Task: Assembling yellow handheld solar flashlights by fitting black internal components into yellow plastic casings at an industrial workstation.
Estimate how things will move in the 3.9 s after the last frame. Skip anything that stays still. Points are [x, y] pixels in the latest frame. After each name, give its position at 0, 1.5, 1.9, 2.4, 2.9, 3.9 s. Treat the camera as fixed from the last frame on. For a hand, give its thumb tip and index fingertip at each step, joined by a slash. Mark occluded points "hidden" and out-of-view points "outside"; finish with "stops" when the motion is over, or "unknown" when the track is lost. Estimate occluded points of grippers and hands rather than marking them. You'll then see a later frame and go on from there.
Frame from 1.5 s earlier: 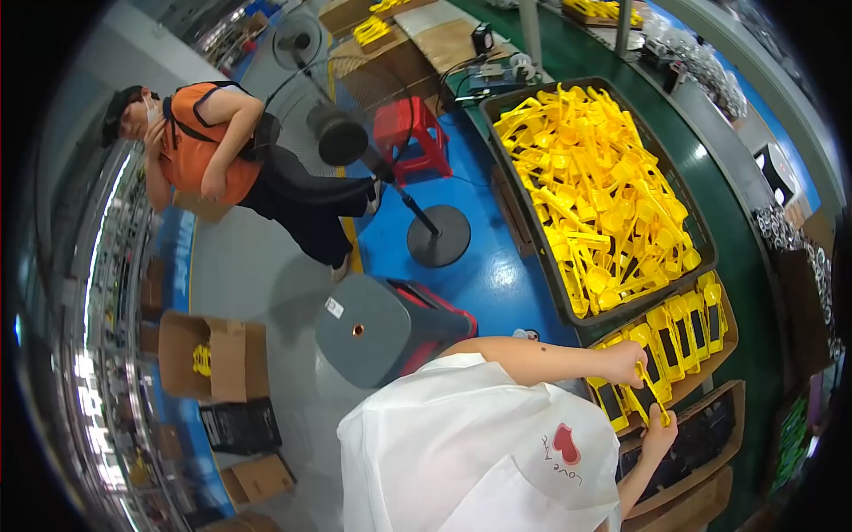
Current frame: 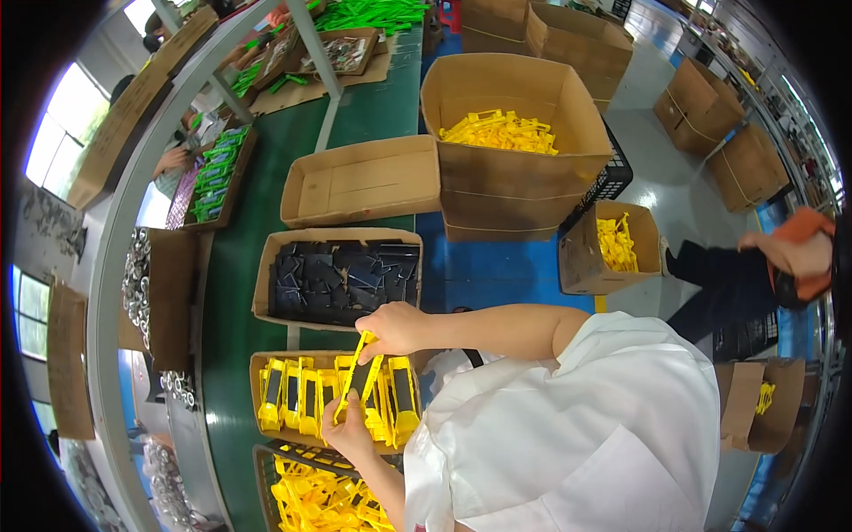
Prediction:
yellow flashlight casing with black panel: [358, 376] [378, 308] [385, 328] [378, 383] [361, 402] [340, 410]
left hand: [350, 394]/[343, 400] [366, 325]/[366, 334] [387, 343]/[370, 346] [388, 374]/[387, 387] [369, 387]/[337, 386] [352, 483]/[334, 489]
right hand: [361, 364]/[372, 339] [372, 317]/[369, 300] [333, 336]/[352, 346] [320, 366]/[350, 388] [367, 325]/[378, 336] [378, 267]/[384, 263]

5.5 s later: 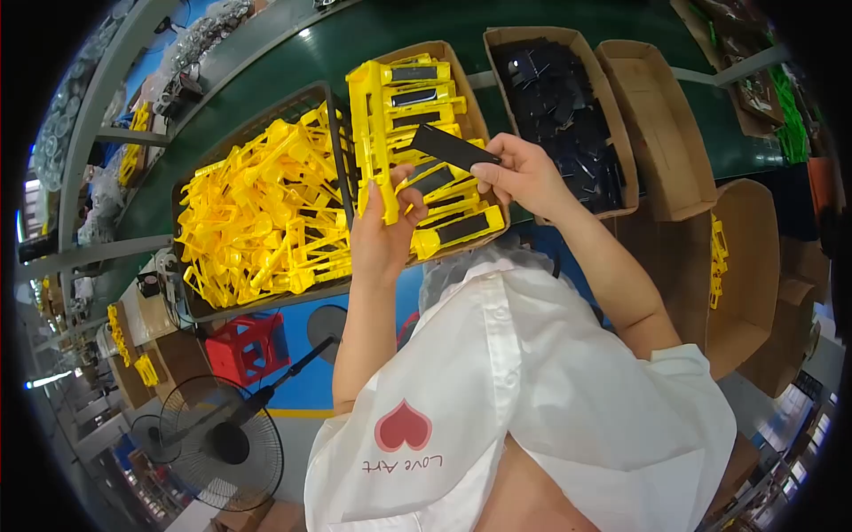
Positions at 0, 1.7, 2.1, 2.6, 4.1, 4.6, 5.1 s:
yellow flashlight casing: [374, 140] [440, 173] [451, 174] [447, 176] [447, 179] [448, 192] [451, 178]
black rectangular solar panel: [454, 149] [453, 184] [463, 176] [454, 180] [460, 189] [461, 196] [484, 186]
left hand: [368, 182]/[398, 167] [408, 206]/[409, 199] [420, 187]/[420, 182] [417, 193]/[418, 186] [421, 198]/[416, 194] [423, 207]/[422, 203] [421, 192]/[424, 181]
right hand: [475, 170]/[482, 165] [474, 189]/[486, 187] [482, 166]/[500, 165] [470, 173]/[487, 172] [466, 196]/[483, 194] [474, 190]/[493, 187] [511, 178]/[530, 190]

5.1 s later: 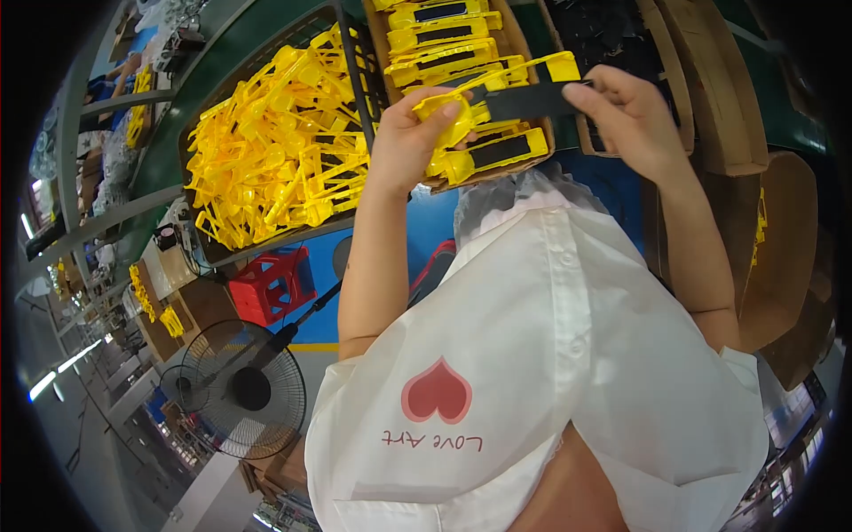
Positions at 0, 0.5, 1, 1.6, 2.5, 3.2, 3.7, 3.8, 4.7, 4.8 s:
yellow flashlight casing: [495, 90] [499, 105] [498, 90] [518, 106] [510, 35] [520, 33] outside stops
black rectangular solar panel: [535, 101] [523, 109] [513, 85] [524, 107] [506, 12] [459, 2] outside stops
left hand: [459, 105]/[461, 94] [463, 118]/[464, 111] [465, 94]/[464, 87] [499, 122]/[484, 111] [493, 5]/[525, 16] [514, 17]/[530, 16] [435, 18]/[427, 3] [414, 22]/[408, 8] [298, 145]/[284, 139] [262, 141]/[240, 140]
right hand: [568, 95]/[588, 111] [546, 108]/[568, 119] [535, 75]/[555, 77] [553, 101]/[573, 99] [586, 114]/[585, 62] [579, 122]/[586, 125] [598, 106]/[606, 110] [597, 78]/[612, 83] [638, 76]/[645, 78] [630, 96]/[640, 98]

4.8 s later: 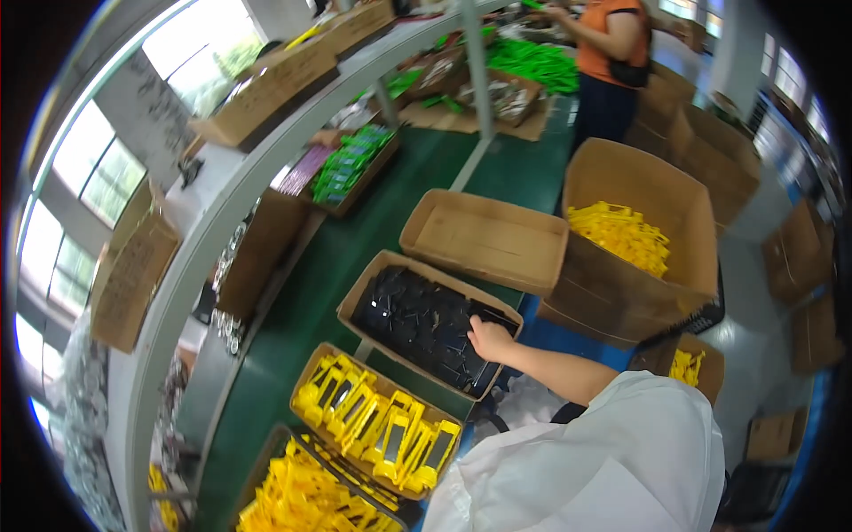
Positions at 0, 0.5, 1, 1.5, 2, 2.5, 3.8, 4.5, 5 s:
yellow flashlight casing: hidden hidden hidden [335, 488] [340, 488] [331, 484] [340, 449] [381, 459] [392, 457]
black rectangular solar panel: hidden hidden hidden hidden hidden [384, 440] [390, 429] [401, 448] [401, 440]
left hand: [292, 522]/[275, 525] [296, 500]/[283, 502] [332, 501]/[334, 504] [305, 516]/[314, 518] [377, 504]/[367, 506] [351, 498]/[327, 493] [350, 470]/[350, 452] [380, 475]/[375, 466] [383, 469]/[382, 463]
right hand: [471, 332]/[477, 324] [476, 343]/[483, 337] [477, 346]/[484, 341] [482, 332]/[488, 324] [470, 335]/[473, 331] [401, 443]/[394, 432] [398, 439]/[375, 415] [410, 437]/[415, 430] [408, 429]/[412, 415]

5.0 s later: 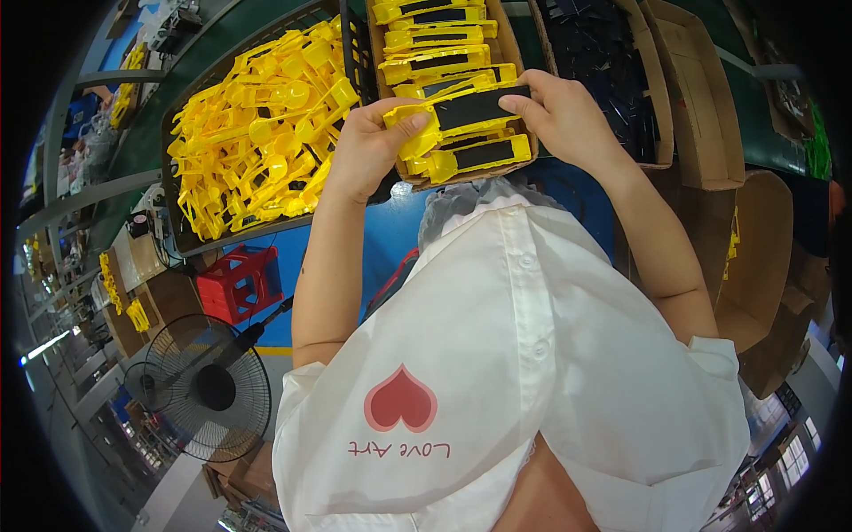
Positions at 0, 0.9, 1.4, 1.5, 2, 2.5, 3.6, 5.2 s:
yellow flashlight casing: [457, 110] [472, 115] [480, 114] [480, 91] [378, 58] [378, 116] [449, 99] [618, 212]
black rectangular solar panel: [479, 106] [480, 113] [504, 112] [511, 89] [396, 24] [345, 72] [409, 82] [705, 327]
left hand: [428, 115]/[427, 110] [441, 124]/[438, 116] [487, 114]/[474, 104] [492, 95]/[477, 90] [396, 7]/[416, 7] [340, 43]/[362, 64] [409, 61]/[431, 43] [691, 334]/[709, 309]
right hand: [506, 102]/[520, 96] [504, 102]/[525, 90] [495, 119]/[522, 89] [500, 109]/[526, 68] [677, 192]/[656, 160] unknown

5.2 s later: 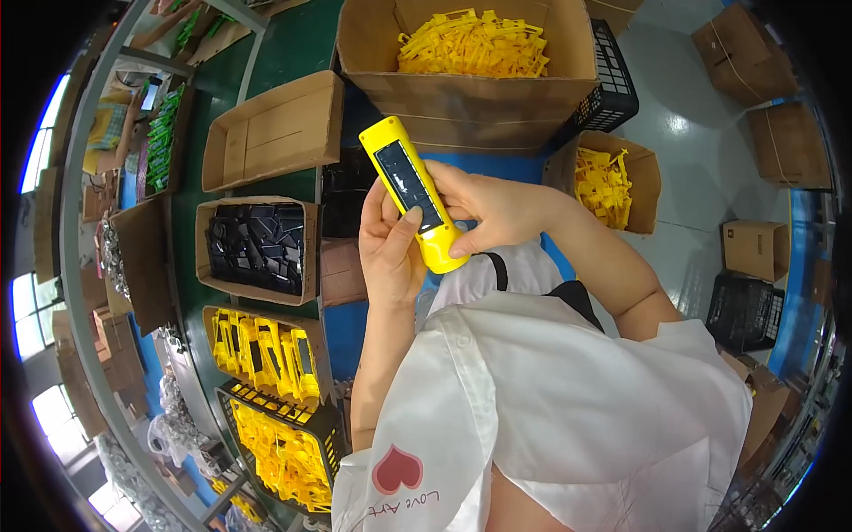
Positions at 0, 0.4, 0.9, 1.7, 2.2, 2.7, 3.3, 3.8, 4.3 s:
yellow flashlight casing: [411, 193] [411, 194] [413, 199] [563, 185] [555, 217] [545, 247] stops
black rectangular solar panel: [407, 185] [417, 177] [465, 180] [501, 179] [414, 262] [328, 370] [393, 283] [478, 275] [528, 271]
left hand: [414, 211]/[392, 174] [431, 205]/[398, 173] [469, 201]/[454, 168] [507, 185]/[508, 175] [400, 277]/[393, 259] [303, 427]/[284, 434] [277, 397]/[271, 399] [289, 276]/[284, 266] [449, 264]/[451, 266]
right hand: [447, 254]/[409, 182] [439, 218]/[421, 181] [470, 194]/[475, 184] [593, 179]/[597, 177] [400, 249]/[411, 257] [333, 374]/[338, 368] [400, 308]/[403, 296] [512, 284]/[511, 281] [531, 276]/[531, 279]

